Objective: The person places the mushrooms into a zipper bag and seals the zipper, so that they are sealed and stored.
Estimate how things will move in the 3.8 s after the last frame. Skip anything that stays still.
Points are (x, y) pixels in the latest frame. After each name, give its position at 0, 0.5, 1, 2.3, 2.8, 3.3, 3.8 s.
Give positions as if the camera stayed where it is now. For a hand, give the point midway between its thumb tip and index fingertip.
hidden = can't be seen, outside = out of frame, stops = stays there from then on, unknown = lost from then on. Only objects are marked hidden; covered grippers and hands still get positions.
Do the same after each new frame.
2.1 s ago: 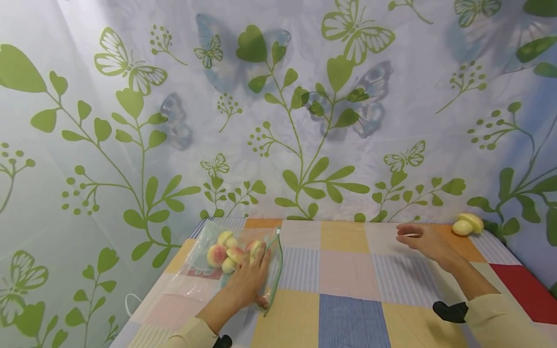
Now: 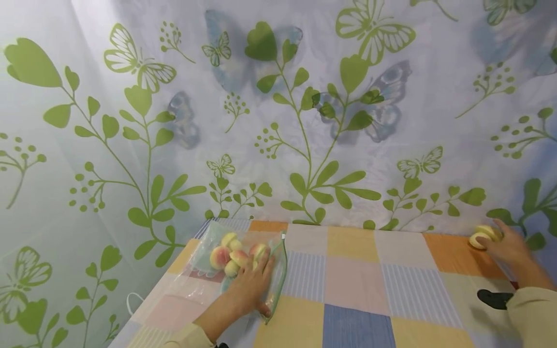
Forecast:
pale yellow toy mushroom: (484, 237) (486, 241) (492, 242) (464, 242) (443, 243) (434, 247) (420, 249)
right hand: (497, 227) (504, 239) (514, 243) (480, 243) (457, 243) (446, 246) (432, 247)

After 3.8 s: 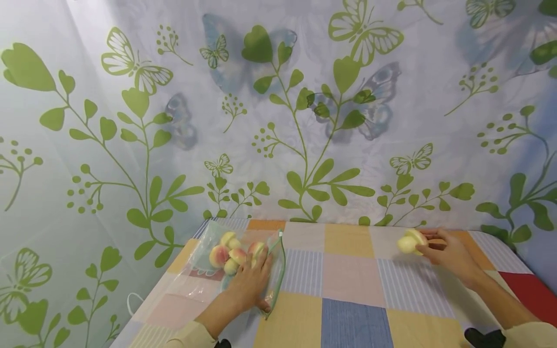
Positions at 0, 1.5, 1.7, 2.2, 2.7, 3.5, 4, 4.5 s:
pale yellow toy mushroom: (412, 242) (358, 250) (353, 251) (334, 254) (317, 257) (286, 264) (277, 263) (277, 263)
right hand: (424, 240) (368, 248) (362, 249) (343, 252) (326, 254) (293, 261) (284, 260) (281, 259)

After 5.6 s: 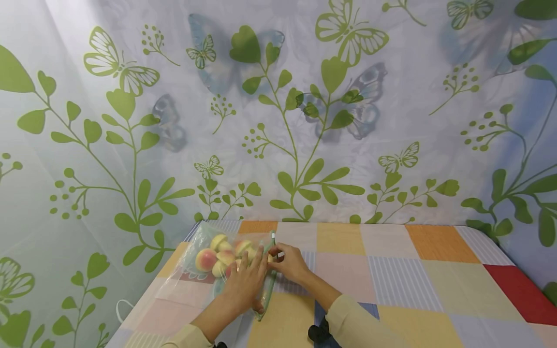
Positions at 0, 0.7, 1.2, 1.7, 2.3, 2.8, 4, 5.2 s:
left hand: (269, 285) (269, 286) (269, 286) (270, 286) (273, 291) (278, 288) (276, 227) (276, 236)
right hand: (270, 261) (262, 268) (276, 254) (282, 246) (281, 246) (280, 247) (283, 253) (283, 253)

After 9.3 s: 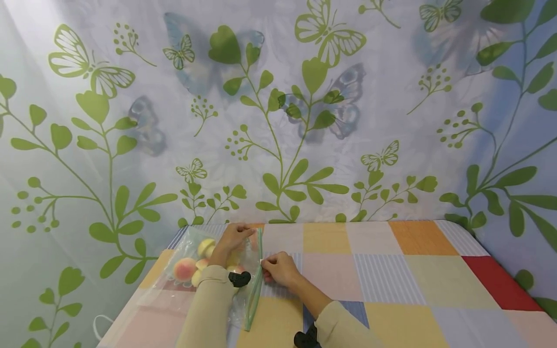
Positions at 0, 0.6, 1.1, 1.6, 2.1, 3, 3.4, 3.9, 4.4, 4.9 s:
right hand: (264, 268) (263, 273) (263, 279) (263, 285) (261, 288) (260, 296) (260, 297) (261, 303) (264, 309) (265, 321)

